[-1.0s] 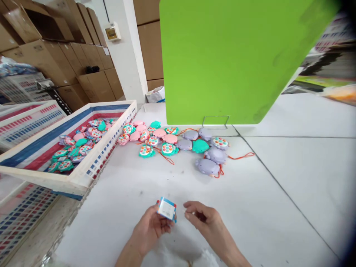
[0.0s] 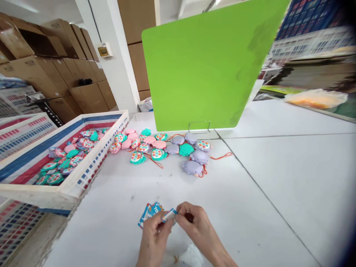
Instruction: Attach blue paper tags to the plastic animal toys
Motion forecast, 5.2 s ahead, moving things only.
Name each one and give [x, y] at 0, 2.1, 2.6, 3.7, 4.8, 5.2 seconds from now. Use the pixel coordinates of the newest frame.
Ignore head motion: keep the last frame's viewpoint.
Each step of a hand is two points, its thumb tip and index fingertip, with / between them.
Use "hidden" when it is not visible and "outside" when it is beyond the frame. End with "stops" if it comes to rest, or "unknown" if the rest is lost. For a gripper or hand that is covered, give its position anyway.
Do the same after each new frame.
purple plastic animal toy: [192, 168] [189, 193] [185, 194] [186, 197] [190, 204] [191, 206]
blue paper tag: [169, 215] hidden [219, 216] hidden [196, 195] [198, 192]
thin white plastic fastener: [176, 212] hidden [208, 198] [188, 183] [193, 184] [195, 184]
left hand: [174, 218]/[175, 224] [185, 183]/[186, 182] [187, 178]/[188, 183] [187, 180]/[187, 184] [194, 186]/[194, 191] [196, 185]/[195, 188]

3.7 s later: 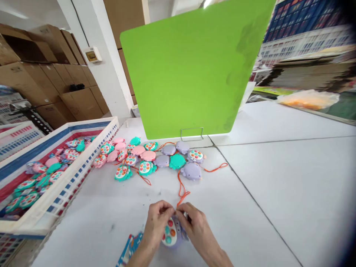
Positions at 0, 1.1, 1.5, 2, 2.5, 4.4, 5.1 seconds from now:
purple plastic animal toy: [172, 232] [171, 245] [171, 254] [176, 259] [174, 260] [5, 221] hidden
blue paper tag: hidden [184, 231] [184, 234] [191, 246] [190, 250] [6, 192] hidden
thin white plastic fastener: [175, 212] [179, 218] [181, 221] [183, 228] [185, 233] hidden hidden
left hand: [173, 209]/[174, 213] [181, 218]/[181, 225] [181, 222]/[181, 224] [188, 233]/[185, 228] [188, 237]/[184, 233] [69, 222]/[73, 210] outside
right hand: [178, 209]/[177, 214] [201, 229]/[203, 237] [193, 215]/[188, 213] [190, 220]/[190, 233] [187, 228]/[188, 240] outside outside

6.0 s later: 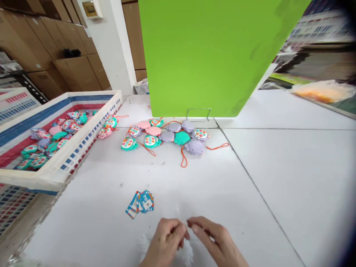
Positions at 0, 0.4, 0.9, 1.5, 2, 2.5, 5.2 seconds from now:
purple plastic animal toy: [195, 147] [195, 147] [194, 146] [185, 148] [185, 148] [185, 148] [192, 157]
blue paper tag: [146, 201] [146, 201] [146, 199] [143, 186] [152, 193] [155, 199] hidden
thin white plastic fastener: [186, 226] [187, 213] [179, 191] [173, 171] [164, 193] [161, 196] hidden
left hand: [184, 223]/[188, 241] [172, 225]/[173, 225] [146, 206]/[145, 191] [137, 184]/[146, 183] [146, 187]/[159, 191] [150, 195]/[157, 196] [180, 165]/[180, 170]
right hand: [192, 227]/[187, 230] [192, 212]/[191, 218] [201, 149]/[199, 151] [175, 169]/[173, 172] [165, 194]/[169, 204] [162, 199]/[165, 204] unknown

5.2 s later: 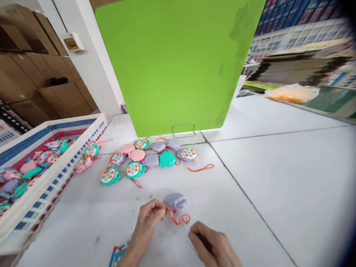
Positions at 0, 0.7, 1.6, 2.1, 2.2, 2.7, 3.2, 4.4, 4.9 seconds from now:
purple plastic animal toy: [175, 202] [161, 240] outside outside outside outside outside outside outside
blue paper tag: hidden outside hidden hidden hidden hidden hidden hidden [75, 264]
thin white plastic fastener: hidden [159, 248] outside outside outside outside outside hidden hidden
left hand: [164, 210]/[165, 216] [159, 246]/[159, 251] outside outside outside outside outside outside [53, 240]/[63, 244]

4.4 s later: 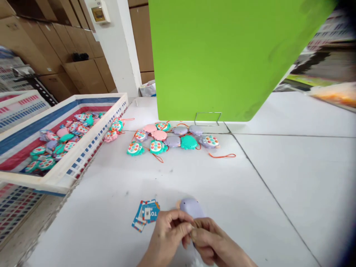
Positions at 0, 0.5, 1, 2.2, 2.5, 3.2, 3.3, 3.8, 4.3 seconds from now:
purple plastic animal toy: [191, 209] [138, 216] hidden hidden hidden hidden hidden hidden hidden
blue paper tag: [147, 213] [147, 213] [147, 213] [147, 213] [147, 213] [146, 213] [146, 213] [162, 231] [167, 224]
thin white plastic fastener: hidden hidden hidden hidden [176, 248] [210, 237] [203, 237] [167, 223] [176, 220]
left hand: [189, 224]/[192, 224] [118, 172]/[120, 179] [156, 242]/[154, 231] [184, 242]/[190, 264] [187, 247]/outside [144, 222]/[149, 215] [144, 223]/[149, 215] [160, 237]/[166, 238] [165, 232]/[167, 237]

